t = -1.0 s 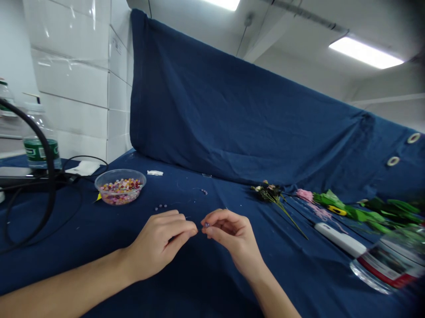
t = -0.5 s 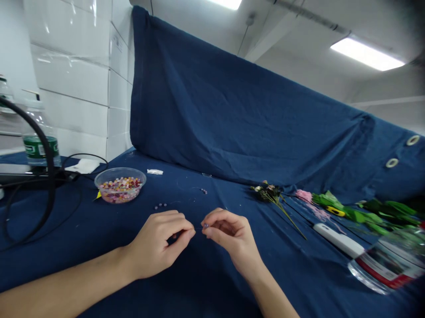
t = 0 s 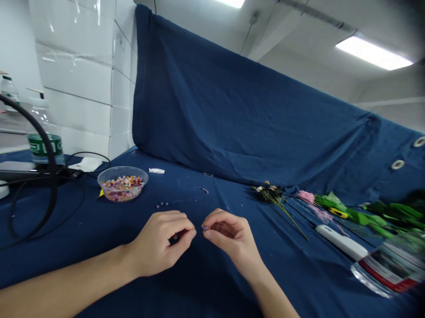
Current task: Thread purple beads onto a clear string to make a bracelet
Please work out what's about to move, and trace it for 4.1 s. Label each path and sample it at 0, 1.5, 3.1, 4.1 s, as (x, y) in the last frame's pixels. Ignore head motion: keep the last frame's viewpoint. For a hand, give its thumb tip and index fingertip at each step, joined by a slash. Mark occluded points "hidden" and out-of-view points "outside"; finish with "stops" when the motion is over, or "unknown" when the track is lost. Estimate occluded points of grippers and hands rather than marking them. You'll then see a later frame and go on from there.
left hand: (193, 228)/(190, 241) (193, 223)/(197, 229) (194, 224)/(194, 231) (192, 223)/(193, 233)

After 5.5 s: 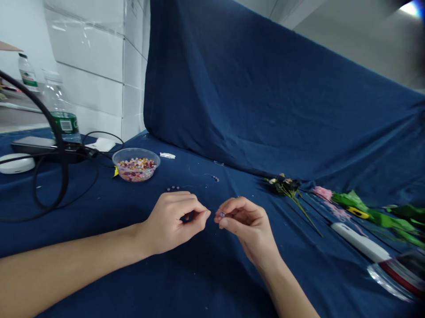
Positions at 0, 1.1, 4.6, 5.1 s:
clear string with purple beads: (173, 188) (173, 187) hidden (183, 194)
left hand: (207, 211)/(204, 222) (208, 215)/(208, 224) (193, 193)/(193, 185) (200, 172)/(199, 167)

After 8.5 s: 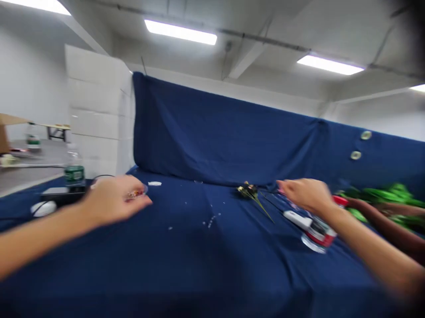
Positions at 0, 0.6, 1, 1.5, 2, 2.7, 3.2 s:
left hand: (149, 197)/(141, 192) (140, 207)/(144, 212) (151, 223)/(157, 223) (155, 200)/(157, 205) (157, 227)/(152, 234) (151, 157)/(154, 159) (117, 126)/(116, 129)
right hand: (280, 189)/(289, 190) (234, 218)/(242, 224) (234, 221)/(240, 226) (242, 221)/(246, 223) (256, 218)/(259, 222) (239, 226)/(241, 227) (243, 221)/(243, 228)

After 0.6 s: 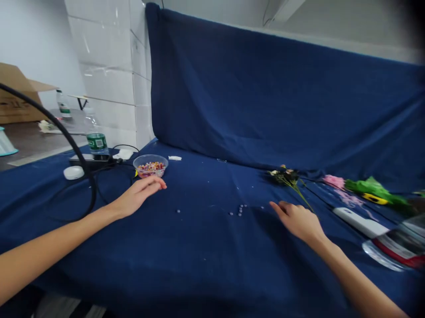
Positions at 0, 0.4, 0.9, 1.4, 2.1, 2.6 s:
left hand: (161, 182)/(166, 186) (174, 198)/(180, 199) (177, 174)/(180, 180) (180, 204)/(175, 209) (172, 122)/(175, 123) (126, 74)/(124, 77)
right hand: (270, 203)/(280, 211) (268, 205)/(275, 212) (280, 207)/(284, 209) (302, 207)/(305, 211) (276, 213)/(277, 214) (286, 210)/(283, 216)

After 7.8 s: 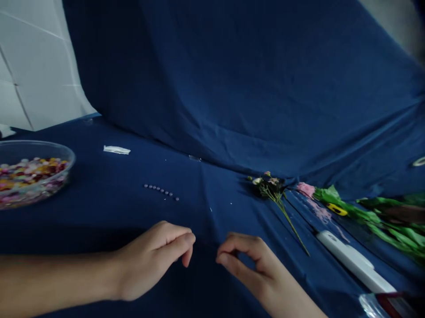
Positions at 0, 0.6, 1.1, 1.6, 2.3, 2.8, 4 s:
clear string with purple beads: (162, 191) (164, 191) (162, 193) (161, 194) (162, 227) (156, 239) (156, 215)
left hand: (197, 229)/(183, 265) (196, 270)/(193, 267) (133, 187)/(131, 180) (122, 190)/(118, 183) (125, 290)/(126, 259) (252, 295)/(238, 310) (153, 252)/(142, 268)
right hand: (222, 255)/(218, 257) (227, 242)/(224, 253) (266, 223)/(264, 232) unknown

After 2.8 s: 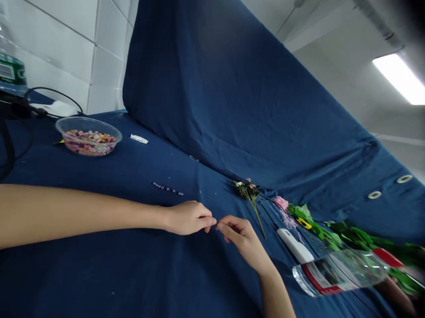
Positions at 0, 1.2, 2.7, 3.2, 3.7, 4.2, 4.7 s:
clear string with purple beads: (168, 189) (168, 179) (171, 179) stops
left hand: (217, 220)/(208, 232) (166, 194)/(159, 201) (164, 187)/(159, 198) (159, 182)/(149, 193) (159, 175)/(159, 175) (166, 195)/(165, 198) (168, 194)/(168, 197)
right hand: (216, 223)/(215, 232) (168, 196)/(163, 196) (172, 197)/(167, 195) (180, 187)/(176, 194) (183, 187)/(179, 192) (175, 191)/(169, 191) (173, 190)/(168, 194)

